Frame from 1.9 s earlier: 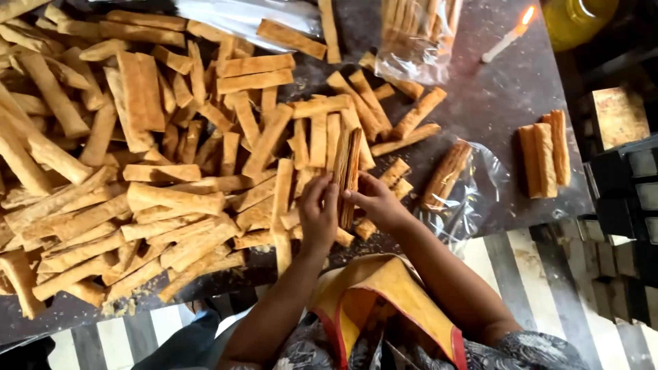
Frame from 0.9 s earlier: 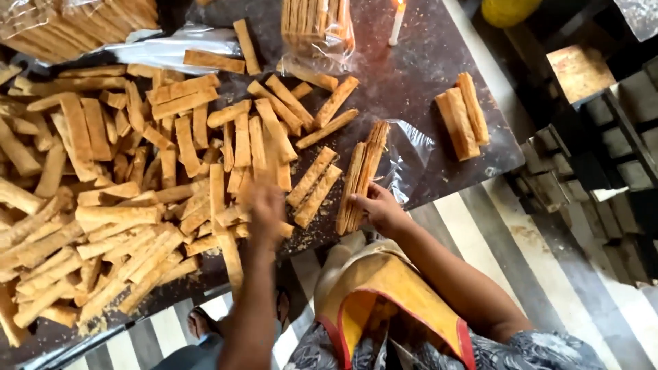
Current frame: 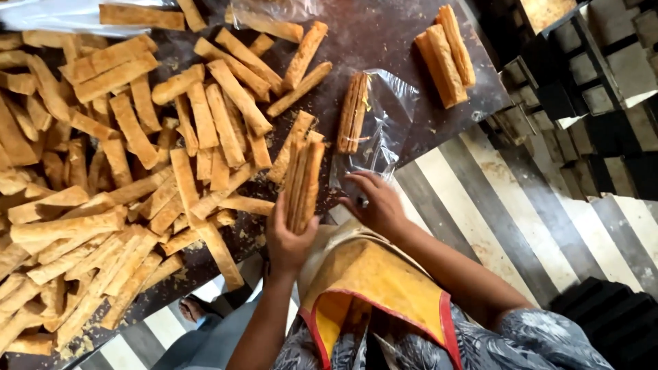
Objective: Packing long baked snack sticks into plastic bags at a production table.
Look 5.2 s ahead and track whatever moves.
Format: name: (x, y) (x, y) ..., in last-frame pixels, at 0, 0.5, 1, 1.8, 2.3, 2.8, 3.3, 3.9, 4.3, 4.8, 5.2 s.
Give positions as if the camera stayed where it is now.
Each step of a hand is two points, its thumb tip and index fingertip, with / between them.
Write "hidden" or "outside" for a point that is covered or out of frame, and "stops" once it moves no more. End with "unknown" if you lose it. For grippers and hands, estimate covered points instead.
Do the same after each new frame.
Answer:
bunch of baked snack sticks: (302, 185) (368, 178) (407, 125) (412, 116) (395, 121) (393, 120) (397, 129) (402, 135) (401, 135) (401, 133) hidden
pair of baked snack sticks: (293, 144) (293, 144) (293, 144) (293, 144) (293, 144) (298, 143) (299, 142) (357, 224) (340, 203) (353, 162) hidden
left hand: (316, 222)/(279, 193) (371, 202)/(347, 177) (403, 155)/(385, 133) (379, 185)/(369, 168) (347, 179)/(341, 170) (297, 168)/(282, 153) (296, 170)/(276, 147) (362, 243)/(350, 237) (344, 219)/(338, 208) (359, 183)/(342, 172) (359, 169)/(352, 167)
right hand: (341, 201)/(345, 178) (382, 186)/(381, 181) (399, 192)/(390, 187) (381, 143)/(372, 118) (360, 144)/(355, 114) (361, 146)/(355, 117) (370, 142)/(359, 116) (375, 142)/(363, 122) (374, 140)/(360, 121) (373, 159)/(357, 141) (372, 158)/(352, 140)

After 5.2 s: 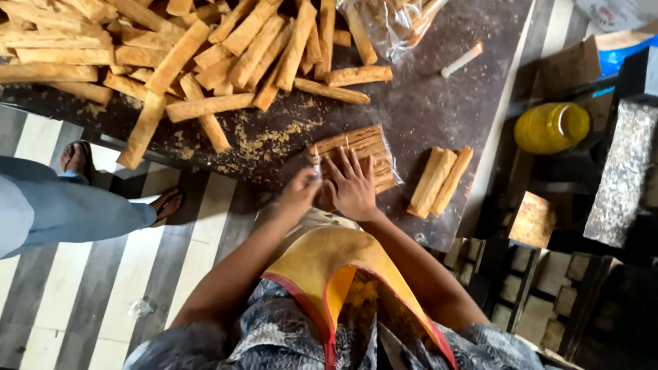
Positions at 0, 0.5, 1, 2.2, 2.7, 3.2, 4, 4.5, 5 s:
clear plastic bag of snack sticks: (353, 164) (355, 166) (342, 128) outside stops
clear plastic bag: hidden hidden hidden hidden outside (305, 129) (342, 165) (308, 177) (343, 112)
left hand: (311, 182)/(309, 177) (328, 180)/(316, 172) (309, 136)/(311, 142) (198, 98)/(198, 96) (200, 51)/(203, 50) (296, 109)/(289, 108) (322, 171)/(321, 161) (332, 222)/(331, 212) (303, 195)/(314, 170)
right hand: (326, 181)/(327, 154) (353, 172)/(359, 141) (403, 227)/(404, 216) outside outside (326, 121)/(310, 131) (350, 159)/(347, 149) (339, 166)/(333, 156) (362, 159)/(359, 149)

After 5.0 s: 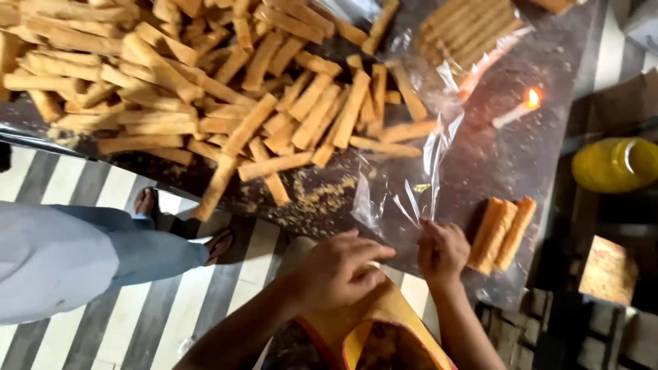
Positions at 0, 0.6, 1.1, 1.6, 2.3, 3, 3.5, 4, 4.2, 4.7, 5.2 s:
clear plastic bag: (403, 180) (377, 184) (377, 184) (377, 184) (377, 184) (377, 184) (377, 184) (377, 184) (377, 184) (373, 183) (376, 209)
bunch of baked snack sticks: outside outside outside (280, 89) (304, 159) (352, 214) (352, 200) (331, 182) (349, 201) (319, 216) (363, 215)
baked snack stick: outside outside outside (261, 84) (247, 131) (230, 95) stops
left hand: (379, 276)/(388, 249) (249, 46)/(238, 28) (238, 10)/outside (236, 104)/(236, 96) (235, 146)/(244, 144) (309, 82)/(319, 66) (311, 76)/(309, 63) (318, 188)/(325, 173) (340, 216)/(336, 198) (312, 242)/(303, 217) (366, 249)/(350, 215)
right hand: (428, 231)/(425, 222) (389, 237)/(403, 216) (359, 205)/(366, 190) (279, 120)/(286, 108) (307, 160)/(302, 155) (355, 220)/(359, 205) (348, 207)/(355, 196) (331, 191)/(340, 174) (346, 211)/(353, 193) (377, 235)/(386, 210) (358, 257)/(356, 242)

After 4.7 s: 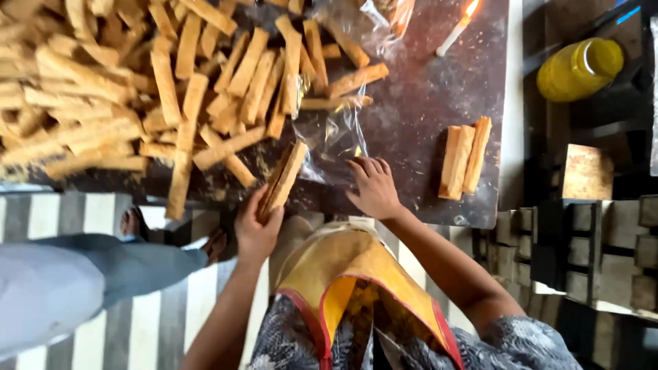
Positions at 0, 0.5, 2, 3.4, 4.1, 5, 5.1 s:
clear plastic bag: (334, 139) (342, 163) (345, 155) (345, 155) (343, 152) (365, 172) (362, 178)
bunch of baked snack sticks: (283, 180) (327, 169) (333, 139) (333, 139) (333, 139) (358, 153) (355, 159)
small bunch of baked snack sticks: hidden hidden (302, 46) (312, 173) (269, 217) (373, 191) (368, 198)
left hand: (281, 206)/(267, 185) (338, 202)/(313, 172) (311, 85)/(313, 74) (307, 213)/(293, 183) (259, 244)/(251, 221) (348, 211)/(350, 197) (338, 203)/(335, 187)
right hand: (345, 185)/(347, 159) (331, 210)/(327, 197) (309, 73)/(307, 48) (304, 195)/(315, 164) (314, 208)/(323, 197) (368, 175)/(380, 154) (367, 174)/(379, 149)

